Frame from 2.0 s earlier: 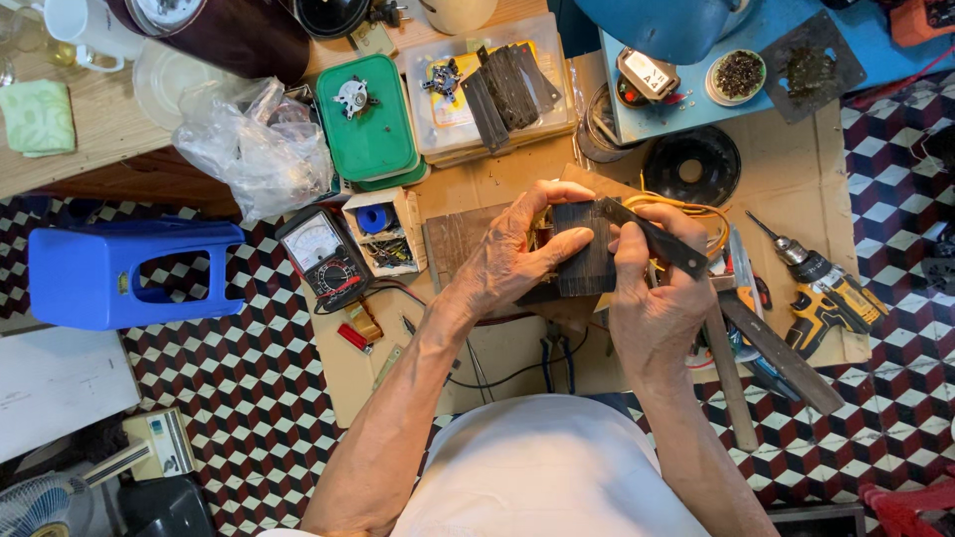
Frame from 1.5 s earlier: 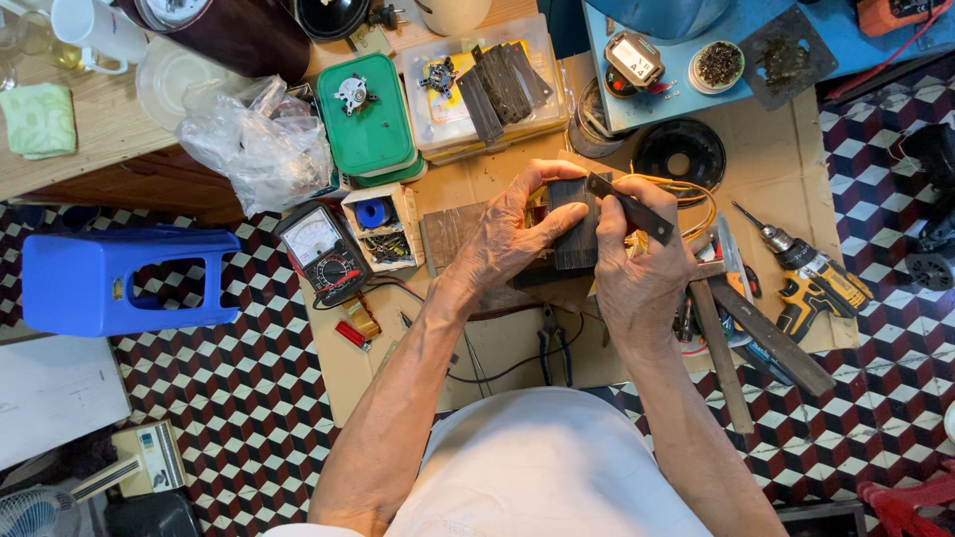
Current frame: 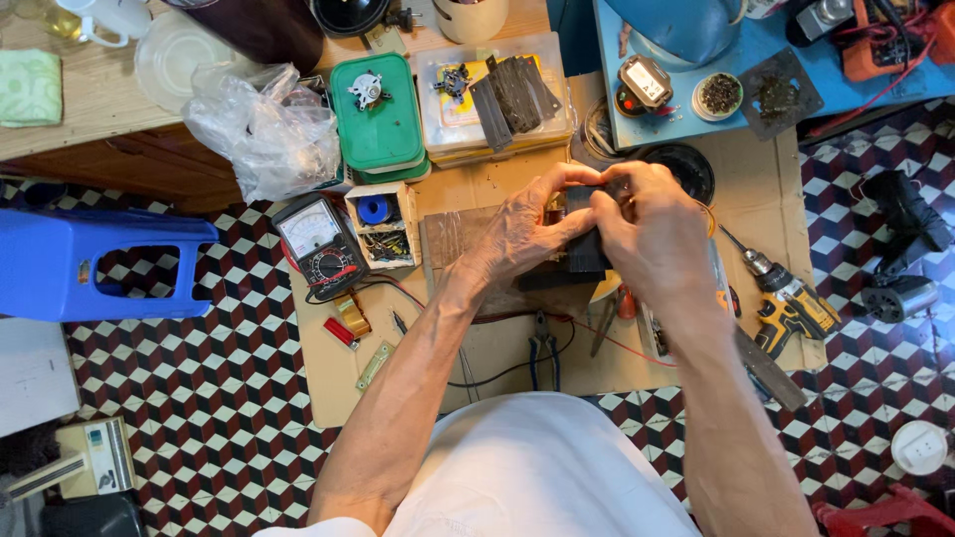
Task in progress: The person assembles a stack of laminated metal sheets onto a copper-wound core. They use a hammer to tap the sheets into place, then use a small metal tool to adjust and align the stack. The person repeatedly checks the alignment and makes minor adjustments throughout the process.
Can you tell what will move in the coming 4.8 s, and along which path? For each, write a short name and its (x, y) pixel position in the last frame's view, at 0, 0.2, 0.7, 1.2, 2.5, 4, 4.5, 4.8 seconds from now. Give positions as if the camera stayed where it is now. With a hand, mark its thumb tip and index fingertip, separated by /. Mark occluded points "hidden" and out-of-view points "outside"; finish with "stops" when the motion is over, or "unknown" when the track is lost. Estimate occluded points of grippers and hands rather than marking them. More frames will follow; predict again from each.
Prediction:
thin dark metal lamination strip: hidden hidden (552, 290) (552, 290) (564, 288) (658, 219) (646, 222) (645, 222)
left hand: (593, 217)/(597, 182) (597, 223)/(601, 188) (591, 246)/(589, 202) (593, 250)/(589, 197) (526, 305)/(525, 290) (589, 198)/(591, 190) stops
right hand: (598, 193)/(611, 172) (648, 178)/(639, 177) (606, 203)/(628, 172) (603, 194)/(599, 177) (577, 313)/(584, 301) (642, 216)/(644, 205) (632, 220)/(638, 210) (632, 219)/(638, 209)

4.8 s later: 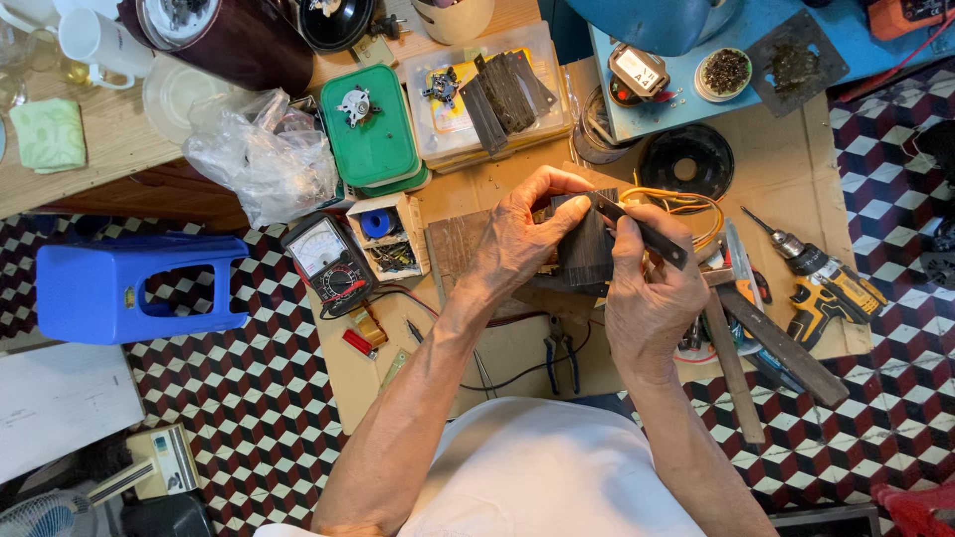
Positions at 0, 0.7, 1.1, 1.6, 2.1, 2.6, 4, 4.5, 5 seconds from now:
left hand: (582, 202)/(585, 192) (582, 203)/(584, 194) (583, 204)/(584, 193) (581, 206)/(583, 194) (586, 205)/(583, 194) (578, 203)/(582, 195) (576, 207)/(585, 195) (572, 209)/(582, 200) (526, 208)/(541, 195)
right hand: (626, 225)/(633, 214) (624, 222)/(631, 211) (622, 220)/(629, 206) (592, 228)/(599, 220) (599, 235)/(606, 225) (620, 214)/(628, 197) (603, 193)/(594, 152) (593, 203)/(612, 159) (652, 205)/(660, 165)

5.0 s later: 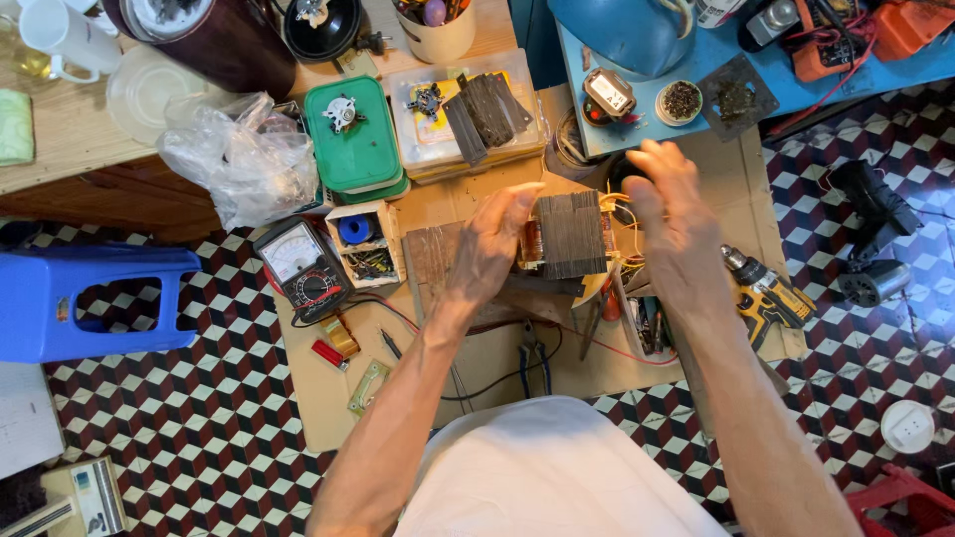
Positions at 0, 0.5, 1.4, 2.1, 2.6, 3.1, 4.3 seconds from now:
laminated transformer core with copper winding: (570, 234) (570, 234) (570, 234) (575, 258) (565, 246) (569, 242) (589, 224)
thin dark metal lamination strip: hidden (532, 273) (529, 264) (529, 296) (529, 285) (532, 282) (636, 210)
left hand: (522, 196)/(532, 189) (499, 263)/(488, 257) (503, 259)/(482, 232) (499, 286)/(496, 280) (510, 283)/(501, 268) (506, 286)/(509, 279) (568, 222)/(569, 197)
right hand: (634, 187)/(637, 160) (582, 331)/(590, 308) (590, 317)/(597, 291) (546, 320)/(551, 289) (547, 303)/(550, 285) (553, 297)/(561, 289) (610, 208)/(612, 207)

